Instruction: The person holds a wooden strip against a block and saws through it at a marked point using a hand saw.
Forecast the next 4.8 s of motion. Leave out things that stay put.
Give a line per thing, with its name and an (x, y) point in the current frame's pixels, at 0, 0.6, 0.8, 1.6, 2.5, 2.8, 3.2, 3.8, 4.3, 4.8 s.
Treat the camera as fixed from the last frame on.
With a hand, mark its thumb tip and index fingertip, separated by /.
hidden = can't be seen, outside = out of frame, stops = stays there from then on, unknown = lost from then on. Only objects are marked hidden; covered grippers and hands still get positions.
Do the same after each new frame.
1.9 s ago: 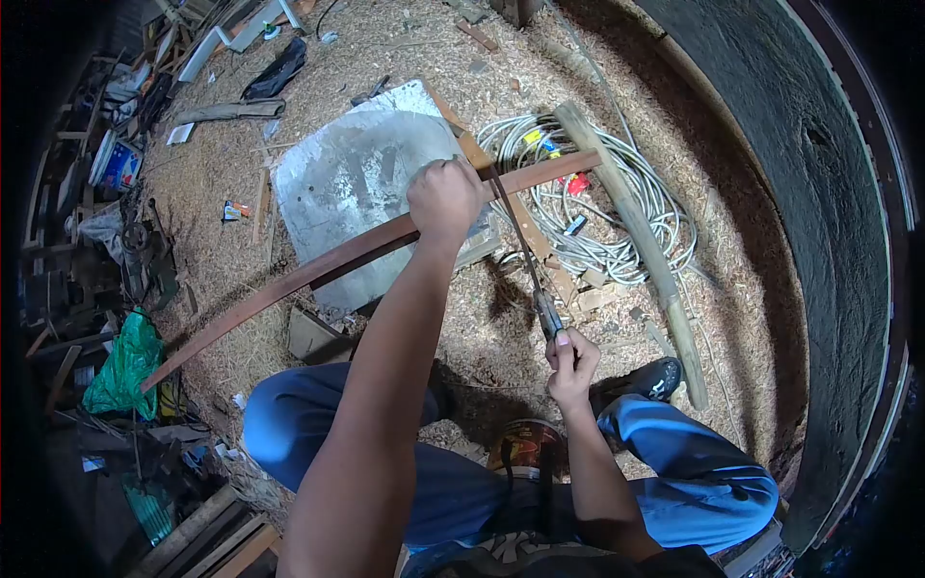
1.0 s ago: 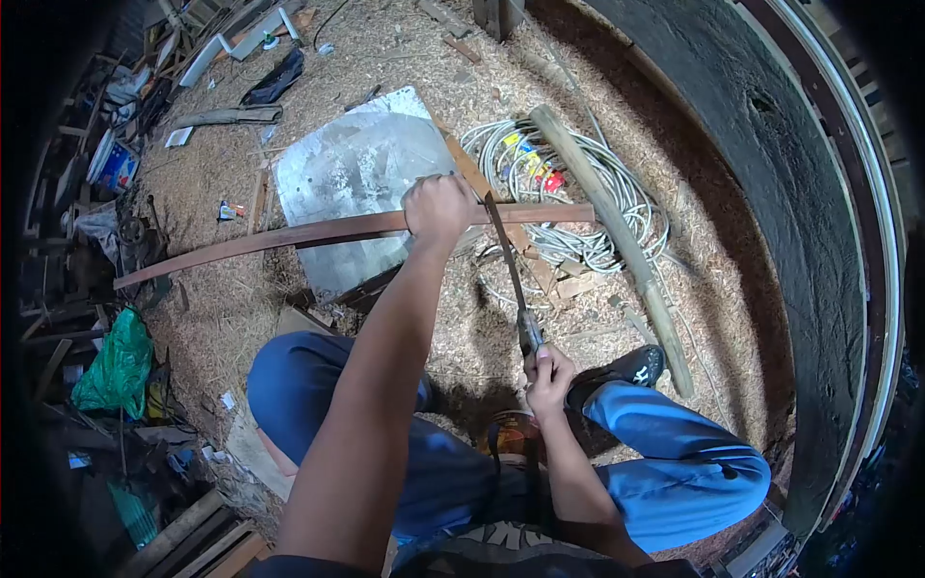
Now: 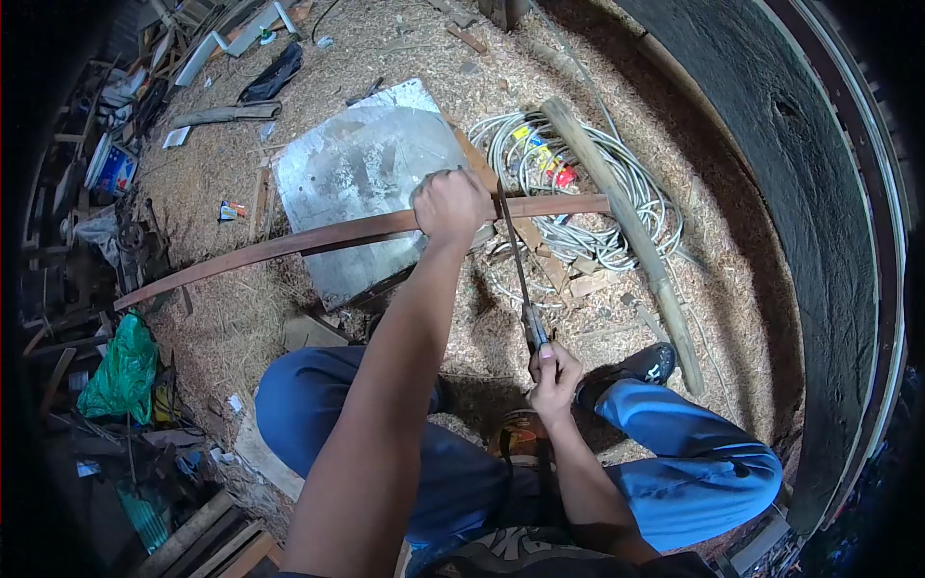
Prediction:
hand saw: (523, 285) (519, 296) (520, 296) (527, 287) (520, 277) (516, 255) (517, 260) (517, 263) (524, 242) (518, 272)
right hand: (544, 344)/(540, 369) (533, 352)/(533, 376) (536, 353)/(536, 376) (547, 343)/(542, 367) (540, 333)/(537, 355) (538, 316)/(534, 341) (536, 315)/(532, 340) (534, 321)/(532, 345) (542, 288)/(533, 315) (537, 329)/(534, 352)

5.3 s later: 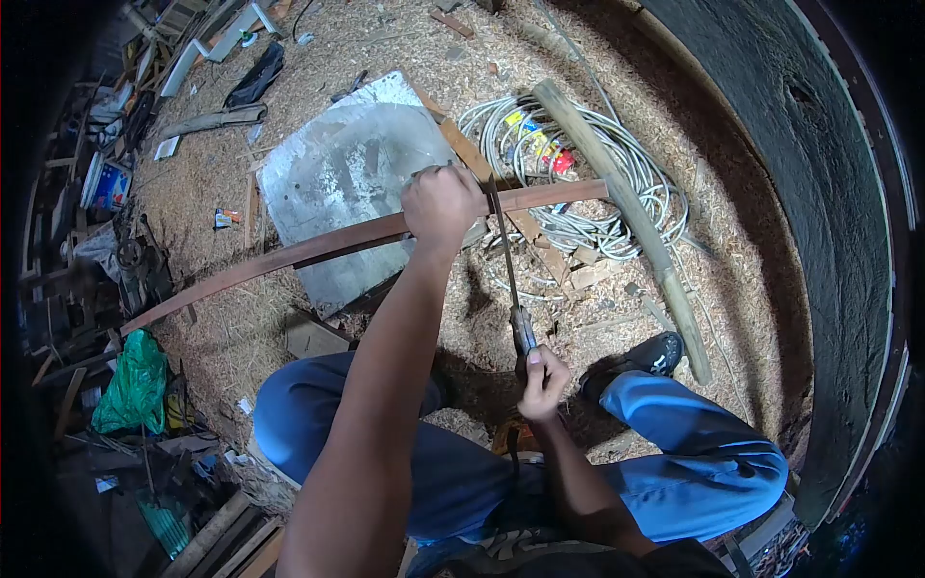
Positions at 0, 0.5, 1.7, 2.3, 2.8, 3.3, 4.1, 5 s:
hand saw: (513, 289) (513, 284) (514, 276) (517, 283) (516, 288) (509, 250) (511, 252) (519, 288)
right hand: (533, 348)/(530, 369) (538, 342)/(531, 363) (539, 333)/(534, 359) (542, 339)/(535, 364) (542, 343)/(537, 367) (536, 305)/(531, 331) (537, 306)/(532, 335) (549, 347)/(536, 364)

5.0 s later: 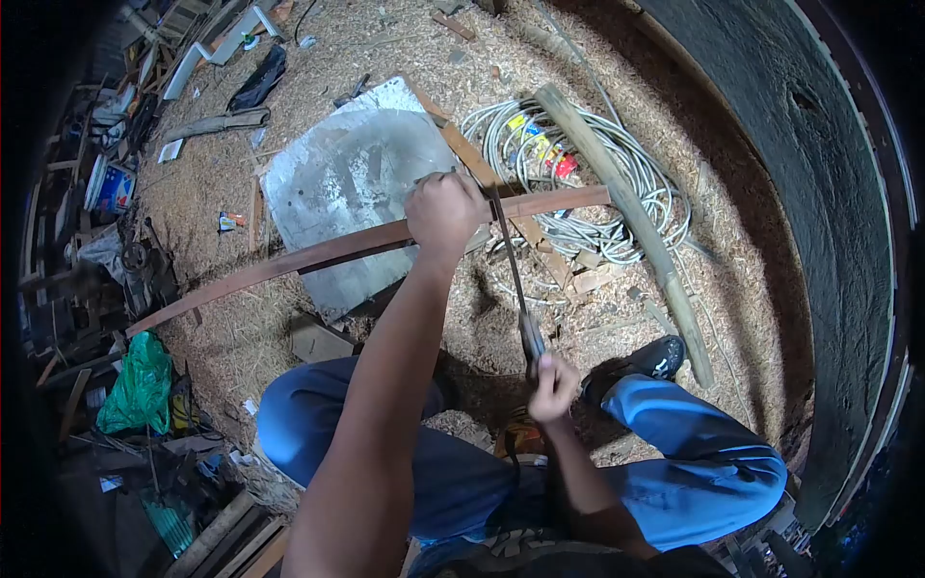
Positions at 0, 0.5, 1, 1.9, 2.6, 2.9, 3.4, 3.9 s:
hand saw: (520, 295) (516, 293) (512, 258) (516, 275) (512, 254) (514, 267) (512, 257) (521, 298)
right hand: (550, 353)/(537, 370) (541, 353)/(533, 369) (540, 315)/(534, 336) (542, 329)/(536, 348) (540, 308)/(535, 336) (542, 319)/(535, 347) (540, 311)/(533, 337) (545, 347)/(536, 371)

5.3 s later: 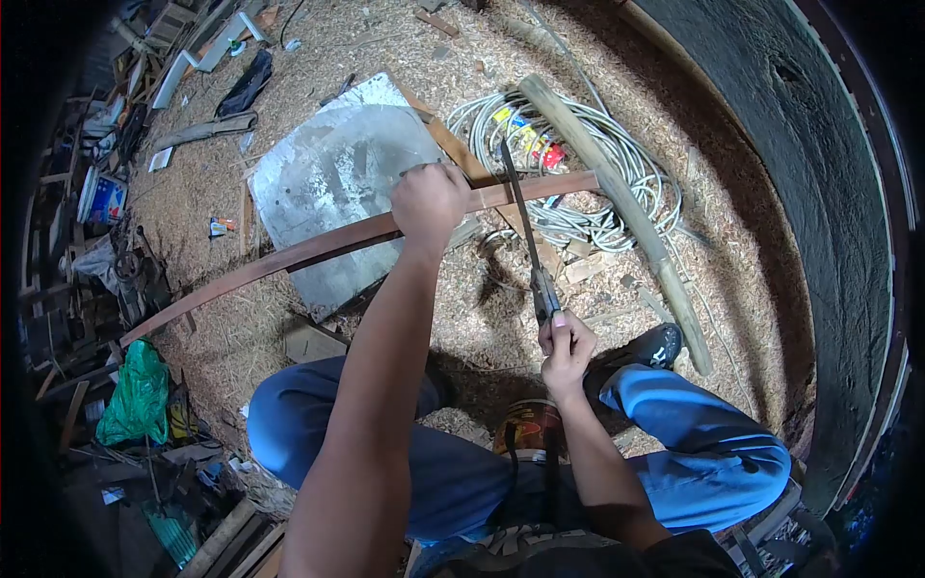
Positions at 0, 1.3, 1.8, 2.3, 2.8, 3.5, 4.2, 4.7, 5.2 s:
hand saw: (533, 254) (493, 271) (500, 277) (503, 282) (500, 256) (499, 250) (500, 275) (497, 252) (502, 284)
right hand: (557, 310)/(551, 338) (509, 331)/(512, 355) (516, 335)/(520, 358) (523, 336)/(524, 360) (519, 309)/(515, 336) (517, 304)/(516, 328) (520, 331)/(519, 355) (516, 304)/(511, 332) (520, 340)/(517, 362)

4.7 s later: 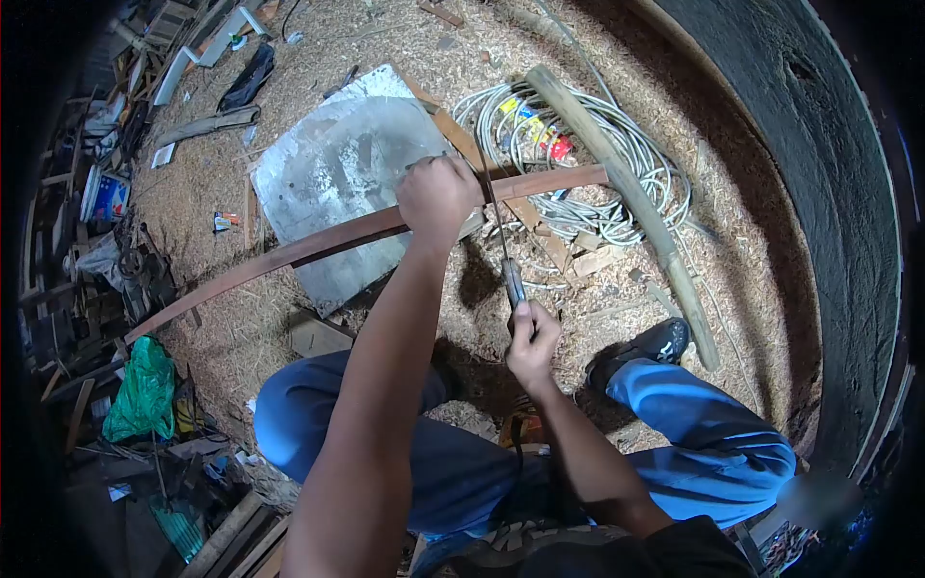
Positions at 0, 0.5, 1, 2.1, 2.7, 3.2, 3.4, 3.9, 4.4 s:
hand saw: (504, 246) (509, 278) (508, 276) (511, 284) (503, 230) (514, 276) (507, 238) (511, 260) (515, 283)
right hand: (524, 299)/(518, 327) (527, 336)/(525, 357) (528, 335)/(523, 355) (530, 340)/(528, 362) (525, 286)/(521, 311) (534, 332)/(528, 350) (528, 293)/(523, 316) (534, 317)/(530, 338) (535, 336)/(530, 355)

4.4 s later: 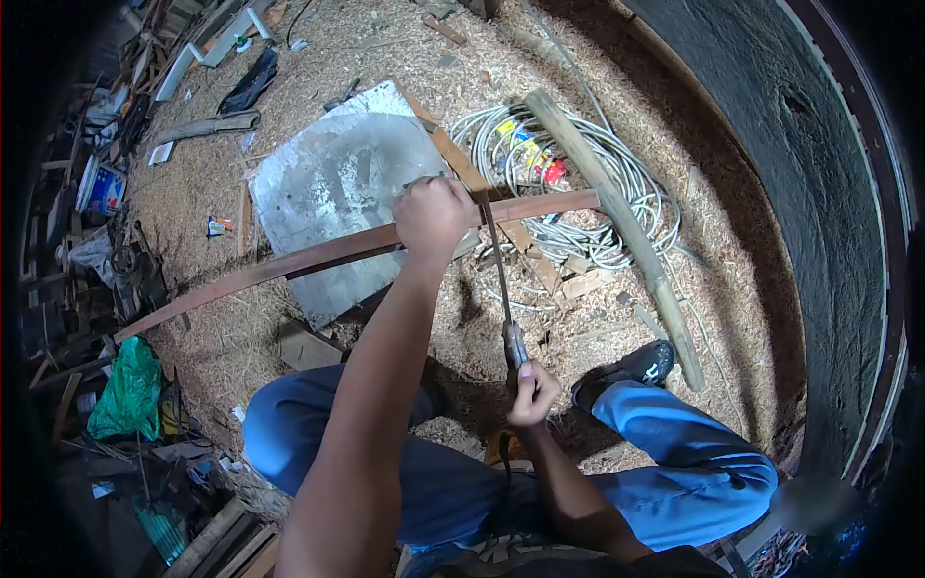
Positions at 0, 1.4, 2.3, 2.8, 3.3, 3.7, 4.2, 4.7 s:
hand saw: (506, 305) (500, 268) (503, 304) (500, 283) (496, 257) (496, 256) (501, 290) (502, 308)
right hand: (524, 357)/(518, 375) (516, 321)/(514, 344) (519, 359)/(513, 376) (517, 340)/(510, 359) (517, 309)/(510, 335) (514, 309)/(509, 331) (518, 349)/(513, 371) (518, 367)/(512, 385)

